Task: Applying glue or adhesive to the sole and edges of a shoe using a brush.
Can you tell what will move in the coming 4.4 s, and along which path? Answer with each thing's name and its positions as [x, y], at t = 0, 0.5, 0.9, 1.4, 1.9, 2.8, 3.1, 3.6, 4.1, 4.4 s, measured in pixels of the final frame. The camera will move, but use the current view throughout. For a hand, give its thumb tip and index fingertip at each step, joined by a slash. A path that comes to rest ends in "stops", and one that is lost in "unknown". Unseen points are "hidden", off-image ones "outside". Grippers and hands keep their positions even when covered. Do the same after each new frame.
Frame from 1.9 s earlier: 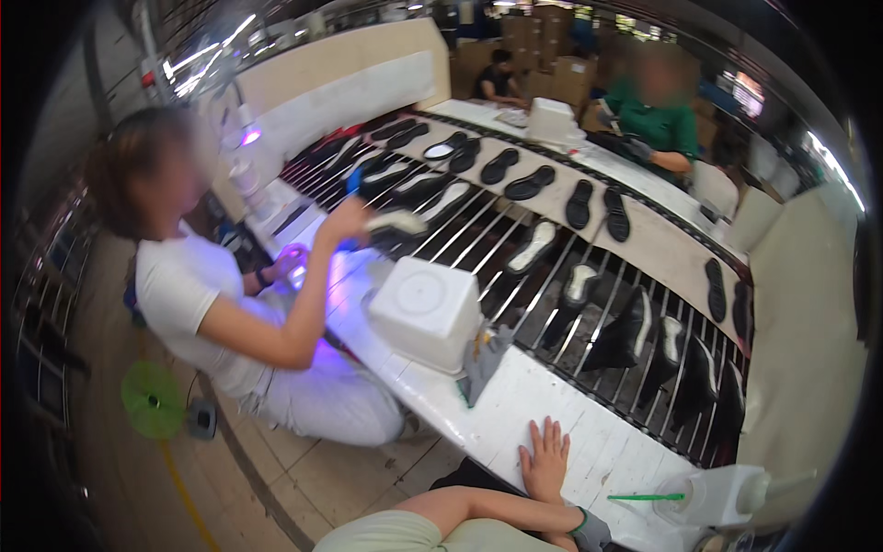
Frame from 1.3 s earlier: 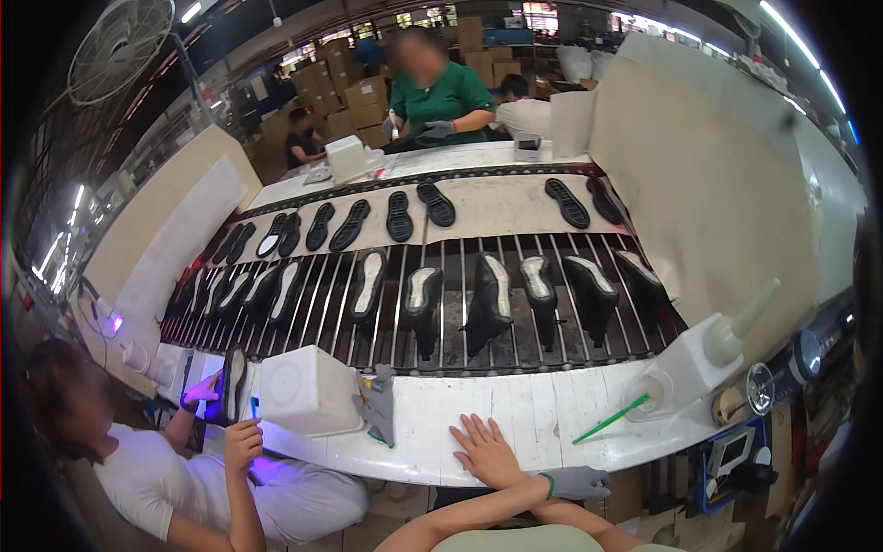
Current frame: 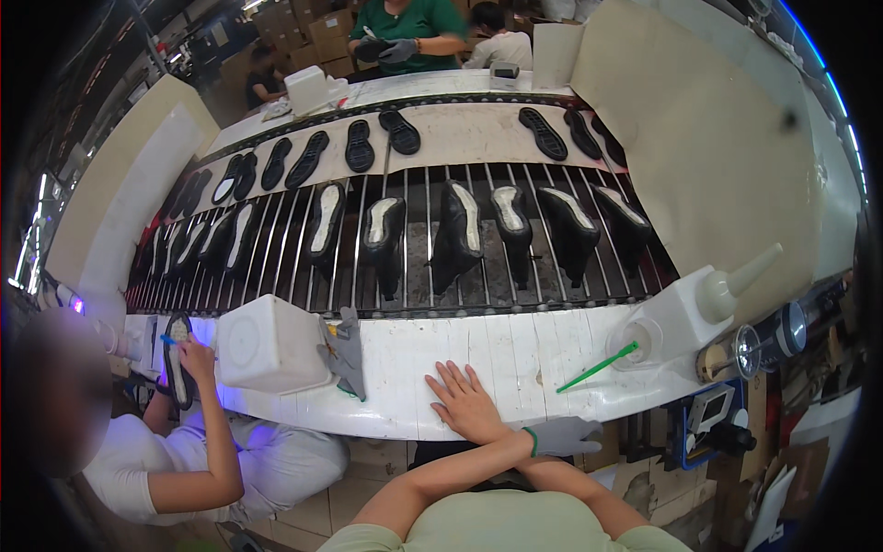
black boot with white underside: [457, 235] [457, 235] [466, 236] [414, 192] [455, 394] [464, 408] [469, 409] [520, 421] [531, 421] [530, 425]
green glue brush: [599, 367] [599, 367] [599, 367] [599, 367] [605, 371] [655, 358] [651, 364] [659, 353] [564, 442] [568, 425]
left hand: [597, 448]/[595, 433] [447, 231]/[439, 221] [461, 210]/[456, 221] [340, 227]/[357, 196] [484, 410]/[468, 377] [483, 424]/[474, 394] [486, 423]/[472, 396] [492, 409]/[528, 401] [541, 436]/[504, 396] [548, 442]/[516, 420]

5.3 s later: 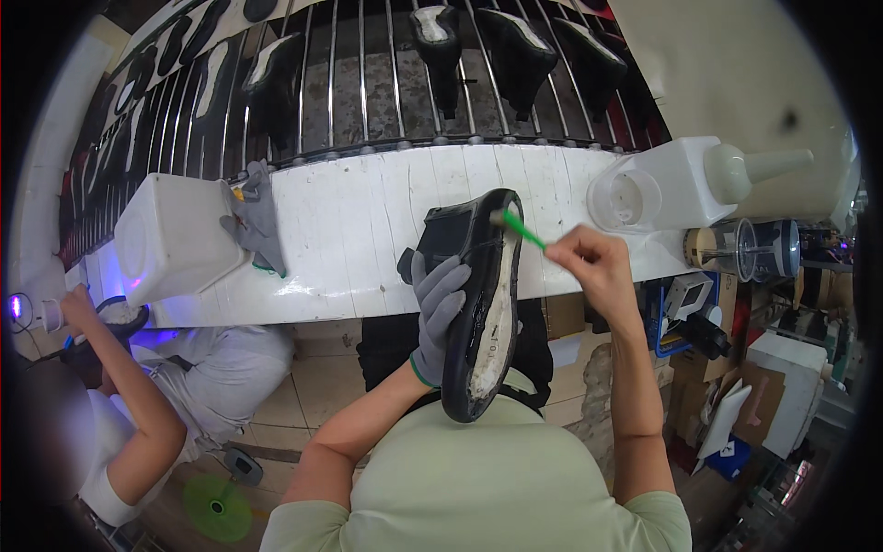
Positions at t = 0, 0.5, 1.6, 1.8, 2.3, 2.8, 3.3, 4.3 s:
black boot with white underside: [479, 301] [471, 301] [478, 325] [485, 316] [498, 261] [480, 247] [415, 219] [501, 268]
green glue brush: [533, 237] [534, 226] [520, 392] [537, 368] [601, 253] [578, 227] [651, 222] [715, 202]
left hand: [512, 320]/[461, 295] [504, 319]/[459, 288] [510, 343]/[498, 265] [503, 361]/[525, 272] [477, 327]/[511, 257] [461, 315]/[482, 243] [367, 193]/[404, 180] [460, 227]/[493, 219]
right hand: [549, 252]/[556, 258] [545, 239]/[551, 247] [535, 382]/[546, 365] [551, 348]/[567, 335] [602, 265]/[617, 246] [585, 227]/[603, 210] [650, 235]/[655, 232] [709, 216]/[691, 198]

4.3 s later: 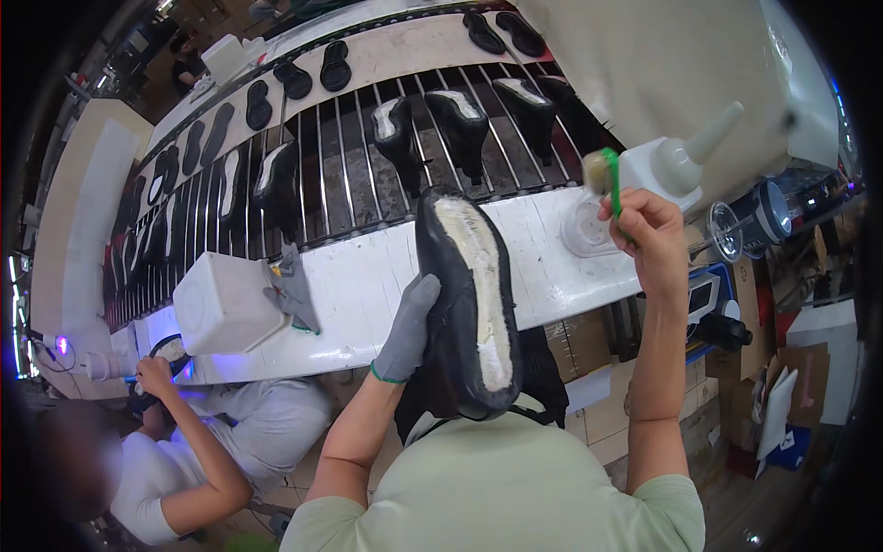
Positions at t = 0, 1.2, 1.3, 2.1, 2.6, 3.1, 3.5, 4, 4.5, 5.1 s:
black boot with white underside: [468, 301] [487, 291] [488, 296] [464, 298] [464, 294] [441, 278] [451, 291] [479, 332] [487, 372] [473, 371]
green glue brush: [614, 196] [521, 175] [519, 193] [527, 294] [506, 222] [493, 241] [530, 314] [536, 335] [528, 323] [538, 282]
left hand: [427, 274]/[460, 266] [492, 331]/[460, 249] [486, 326]/[463, 250] [436, 275]/[452, 265] [418, 263]/[446, 247] [407, 253]/[421, 243] [420, 252]/[441, 252] [471, 266]/[500, 278] [545, 368]/[542, 339] [526, 391]/[535, 366]
right hand: [621, 210]/[605, 202] [543, 194]/[547, 188] [543, 206]/[546, 200] [546, 299]/[545, 286] [527, 232]/[534, 235] [510, 248]/[513, 241] [542, 320]/[545, 308] [552, 335]/[550, 323] [547, 324]/[537, 310] [553, 276]/[542, 271]

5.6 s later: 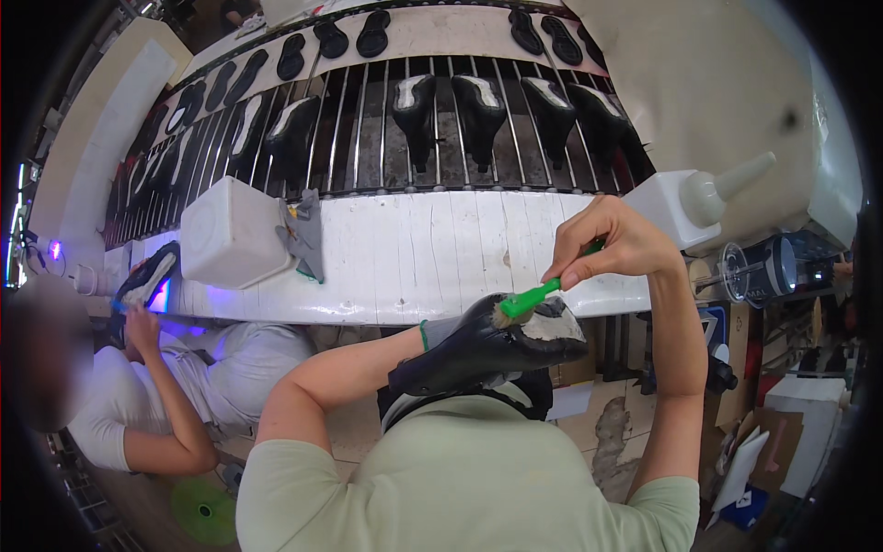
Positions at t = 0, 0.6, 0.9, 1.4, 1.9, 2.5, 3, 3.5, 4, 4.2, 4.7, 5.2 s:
black boot with white underside: [490, 345] [486, 326] [381, 197] [446, 234] [385, 223] [426, 255] [384, 237] [339, 102] stops
green glue brush: [544, 290] [589, 240] [630, 153] [558, 166] [603, 212] [557, 267] [560, 265] [564, 265] [562, 268] [558, 271] [559, 278] [637, 245]
black boot with white underside: [479, 116] [479, 116] [479, 116] [479, 116] [479, 116] [479, 116] [479, 116] [479, 116] [479, 116] [479, 116] [504, 83] [458, 111]
left hand: [544, 307]/[557, 310] [481, 260]/[508, 267] [419, 234]/[414, 194] [439, 269]/[430, 275] [432, 239]/[407, 186] [416, 333]/[412, 246] [369, 280]/[385, 237] [299, 114]/[279, 116] [436, 101]/[440, 103] [440, 90]/[449, 96] [464, 92]/[471, 100] [422, 163]/[399, 134]
right hand: [564, 290]/[556, 276] [599, 245]/[589, 263] [640, 146]/[617, 143] [572, 184]/[571, 174] [594, 240]/[582, 241] [565, 269]/[551, 270] [569, 263]/[553, 267] [570, 263]/[555, 266] [571, 271]/[552, 276] [567, 274]/[549, 279] [566, 283]/[550, 287] [641, 261]/[639, 258]

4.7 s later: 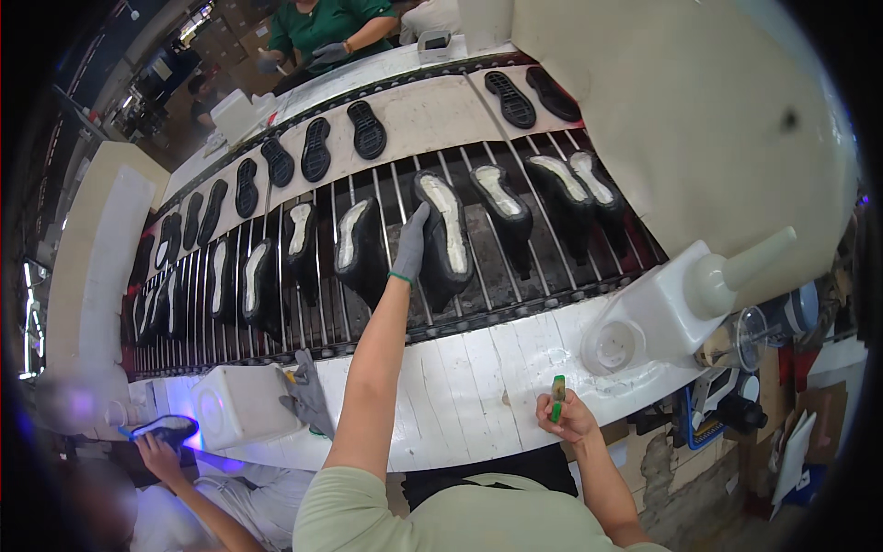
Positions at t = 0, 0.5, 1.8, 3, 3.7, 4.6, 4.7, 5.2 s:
green glue brush: [556, 402] [638, 348] [534, 467] [532, 384] [515, 487] [517, 515] [516, 507] [511, 460]
black boot with white underside: [443, 237] [366, 399] [476, 468] [481, 471] [471, 478] [469, 512] [471, 507] [462, 478]
left hand: [422, 207]/[434, 208] [375, 365]/[343, 336] [495, 471]/[468, 436] [509, 482]/[465, 481] [494, 478]/[463, 475] [506, 504]/[496, 455] [503, 506]/[503, 451] [468, 477]/[491, 435]
right hand: [564, 407]/[548, 412] [643, 366]/[642, 360] [549, 473]/[548, 461] [542, 395]/[547, 398] [522, 491]/[527, 483] [527, 515]/[528, 508] [528, 508]/[532, 502] [527, 465]/[533, 459]

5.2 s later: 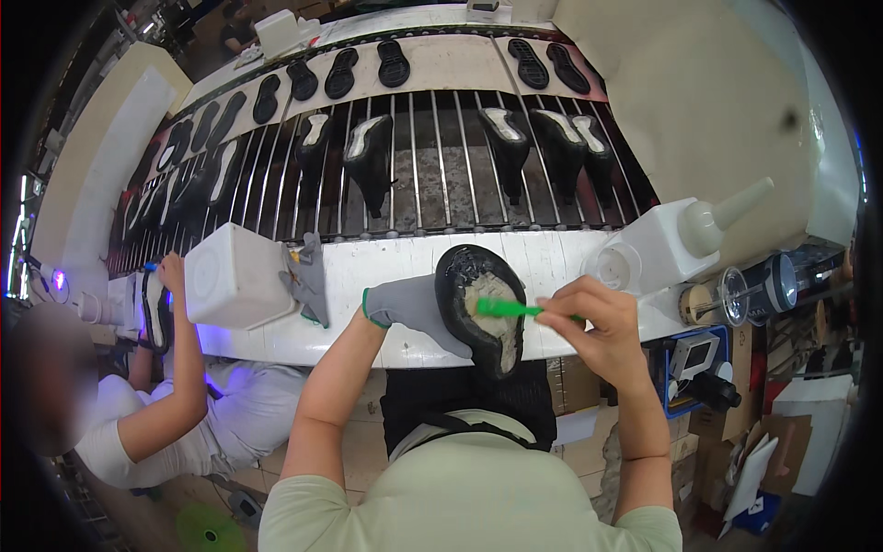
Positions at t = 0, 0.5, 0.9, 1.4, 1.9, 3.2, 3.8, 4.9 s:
green glue brush: [524, 310] [514, 323] [546, 338] [618, 283] [626, 277] [570, 227] [571, 297] [546, 313]
black boot with white underside: [480, 309] [486, 314] [473, 294] [432, 305] [419, 314] [520, 319] [518, 327] [479, 290]
left hand: [466, 354]/[493, 314] [461, 358]/[500, 312] [453, 334]/[476, 282] [400, 266]/[453, 272] [389, 283]/[441, 286] [516, 353]/[495, 266] [504, 325]/[507, 274] [455, 257]/[460, 236]
right hand: [539, 319]/[546, 311] [542, 316]/[551, 305] [559, 335]/[565, 325] [621, 292]/[629, 295] [630, 290]/[626, 290] [587, 244]/[590, 242] [588, 300]/[599, 293] [566, 322]/[571, 321]

